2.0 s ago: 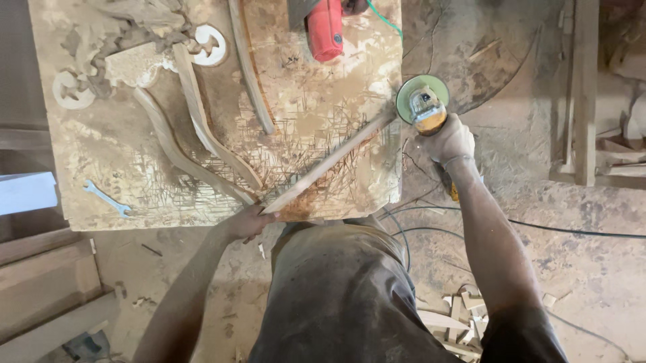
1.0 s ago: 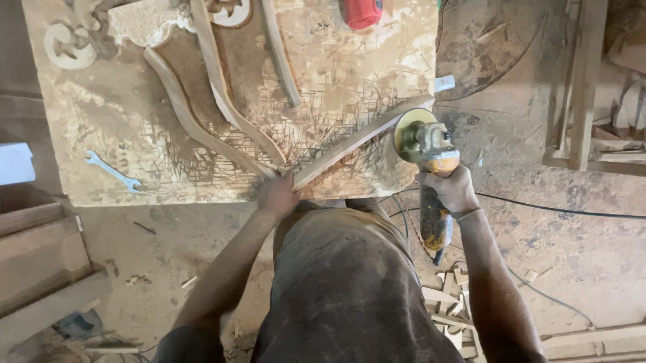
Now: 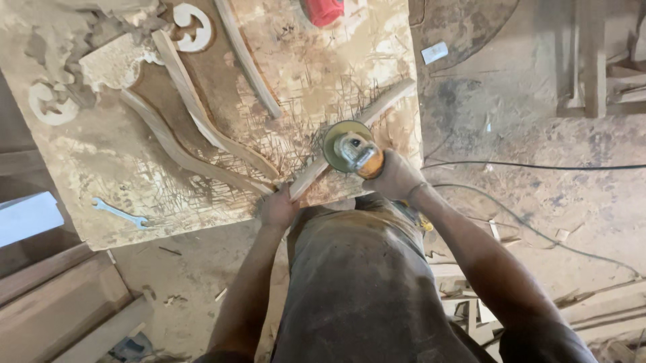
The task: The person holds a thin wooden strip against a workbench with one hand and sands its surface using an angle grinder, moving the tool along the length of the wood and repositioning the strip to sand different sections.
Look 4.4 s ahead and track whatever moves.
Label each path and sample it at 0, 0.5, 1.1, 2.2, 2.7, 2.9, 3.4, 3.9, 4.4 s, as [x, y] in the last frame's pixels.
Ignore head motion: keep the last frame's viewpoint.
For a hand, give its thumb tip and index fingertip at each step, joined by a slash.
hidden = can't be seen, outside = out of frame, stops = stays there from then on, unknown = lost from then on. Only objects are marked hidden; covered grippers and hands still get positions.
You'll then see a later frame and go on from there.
yellow and black angle grinder: [370, 165] [399, 141] [410, 135] [396, 142] [438, 117] [402, 145] [443, 124] [391, 159] [395, 152]
thin curved wooden strip: [343, 143] [339, 137] [341, 136] [339, 133] [339, 130] [339, 132] [345, 136] [348, 142] [345, 138]
right hand: [367, 184]/[380, 161] [387, 159]/[399, 148] [399, 146]/[413, 137] [384, 158]/[395, 150] [415, 127]/[421, 120] [386, 154]/[392, 147] [422, 140]/[432, 130] [384, 179]/[399, 168] [383, 173]/[396, 161]

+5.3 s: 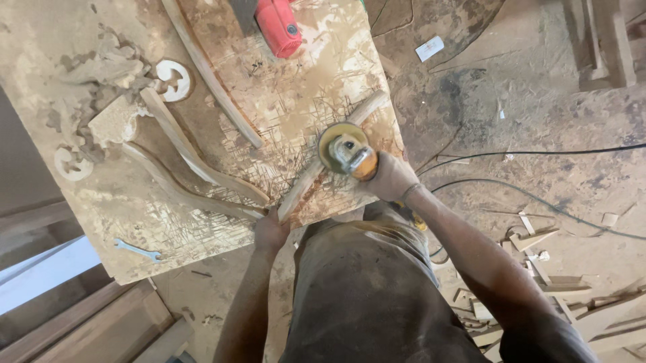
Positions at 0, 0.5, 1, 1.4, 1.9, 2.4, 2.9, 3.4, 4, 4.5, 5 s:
yellow and black angle grinder: [365, 167] [365, 161] [402, 135] [378, 157] [381, 166] [432, 121] [416, 137] [350, 188] [388, 146] [420, 121] [350, 180]
left hand: [289, 217]/[279, 208] [287, 219]/[278, 209] [287, 218]/[279, 208] [288, 219]/[280, 207] [291, 221]/[279, 214] [294, 221]/[281, 214] [293, 222]/[280, 216] [292, 217]/[285, 204] [293, 220]/[287, 211] [297, 225]/[292, 223] [295, 225]/[292, 221]
right hand: [359, 187]/[376, 163] [355, 178]/[369, 161] [386, 145]/[396, 138] [365, 174]/[378, 160] [379, 185]/[388, 169] [415, 139]/[420, 126] [400, 155]/[410, 145] [346, 208]/[359, 187] [376, 161]/[384, 155] [402, 132]/[415, 122] [348, 198]/[359, 178]

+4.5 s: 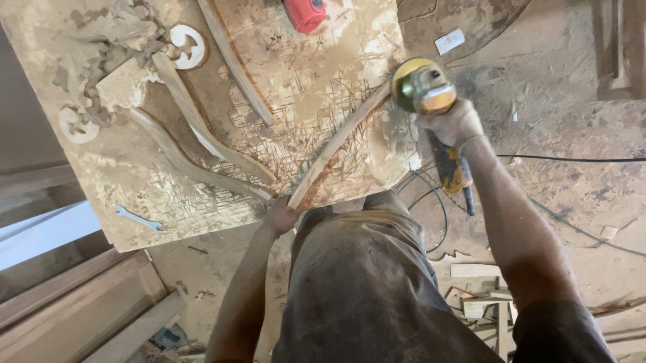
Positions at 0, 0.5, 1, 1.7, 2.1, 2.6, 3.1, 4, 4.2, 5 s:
yellow and black angle grinder: [438, 113] [360, 168] [462, 98] [371, 165] [464, 97] [494, 161] [525, 175] [507, 129] [490, 139] [399, 131]
thin curved wooden strip: [340, 137] [338, 137] [339, 135] [333, 141] [335, 133] [343, 128] [327, 68] [336, 113] [340, 117] [339, 139]
left hand: [301, 209]/[295, 206] [299, 209]/[296, 204] [303, 206]/[295, 205] [293, 207]/[280, 200] [293, 202]/[280, 196] [316, 179]/[301, 166] [332, 55]/[322, 58] [326, 188]/[308, 182] [310, 181]/[297, 173] [294, 209]/[292, 201]
right hand: [419, 123]/[433, 114] [357, 185]/[370, 166] [442, 107]/[460, 102] [364, 183]/[378, 167] [443, 107]/[463, 94] [487, 153]/[493, 147] [522, 168]/[525, 164] [501, 127]/[502, 116] [486, 141]/[485, 126] [387, 151]/[397, 133]

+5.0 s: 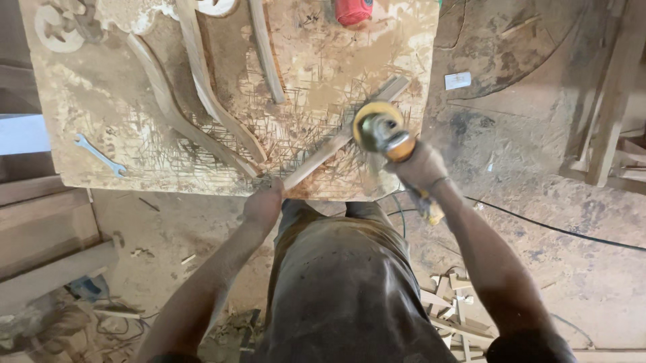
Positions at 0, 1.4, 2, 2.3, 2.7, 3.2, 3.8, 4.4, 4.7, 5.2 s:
yellow and black angle grinder: [401, 152] [421, 124] [404, 138] [385, 158] [389, 156] [437, 115] [423, 134] [353, 161] [441, 109] [352, 164]
left hand: [274, 195]/[274, 186] [279, 192]/[275, 183] [281, 191]/[281, 179] [281, 194]/[282, 182] [294, 192]/[289, 186] [286, 193]/[284, 186] [269, 185]/[268, 170] [267, 184]/[265, 177] [270, 187]/[264, 176] [260, 179]/[260, 170]
right hand: [385, 167]/[398, 153] [402, 143]/[416, 131] [385, 154]/[402, 138] [375, 172]/[386, 153] [374, 171]/[386, 149] [413, 124]/[427, 114] [405, 151]/[417, 137] [345, 181]/[354, 170] [420, 122]/[447, 113] [343, 184]/[352, 168]

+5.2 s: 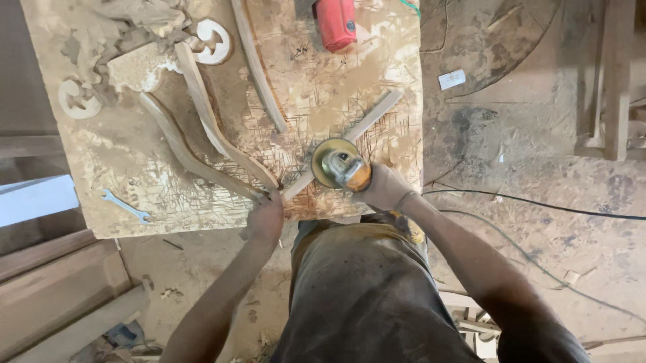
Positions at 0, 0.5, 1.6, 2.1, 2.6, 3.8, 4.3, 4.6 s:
yellow and black angle grinder: [358, 177] [442, 118] [369, 175] [447, 114] [433, 165] [422, 118] [381, 169] [416, 134]
thin curved wooden strip: [335, 148] [337, 148] [333, 154] [336, 148] [345, 153] [344, 163] [348, 161] [351, 158]
left hand: [273, 206]/[272, 196] [273, 208]/[272, 200] [287, 211]/[275, 200] [287, 210]/[276, 197] [307, 214]/[293, 208] [305, 220]/[301, 208] [309, 218]/[306, 208] [312, 220]/[307, 207]
right hand: [353, 199]/[359, 181] [423, 131]/[443, 120] [361, 196]/[374, 172] [424, 124]/[441, 117] [415, 176]/[422, 165] [408, 140]/[416, 131] [379, 190]/[384, 166] [402, 157]/[412, 145]

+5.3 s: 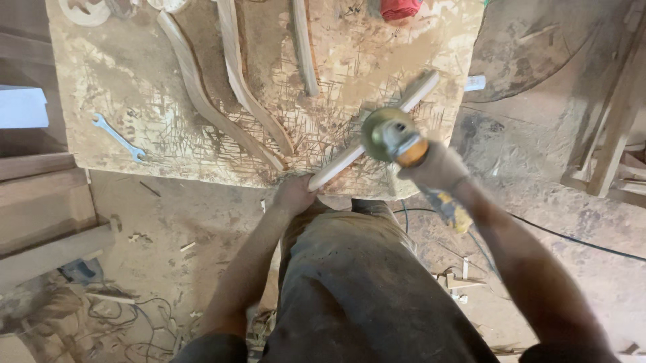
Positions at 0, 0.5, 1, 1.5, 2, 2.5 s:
yellow and black angle grinder: [413, 155] [449, 126] [437, 133] [420, 161] [417, 160] [446, 137]
right hand: [400, 175]/[410, 159] [427, 139]/[440, 128] [421, 150]/[431, 138] [413, 180]/[414, 150] [415, 183]/[424, 163] [431, 160]/[438, 144]

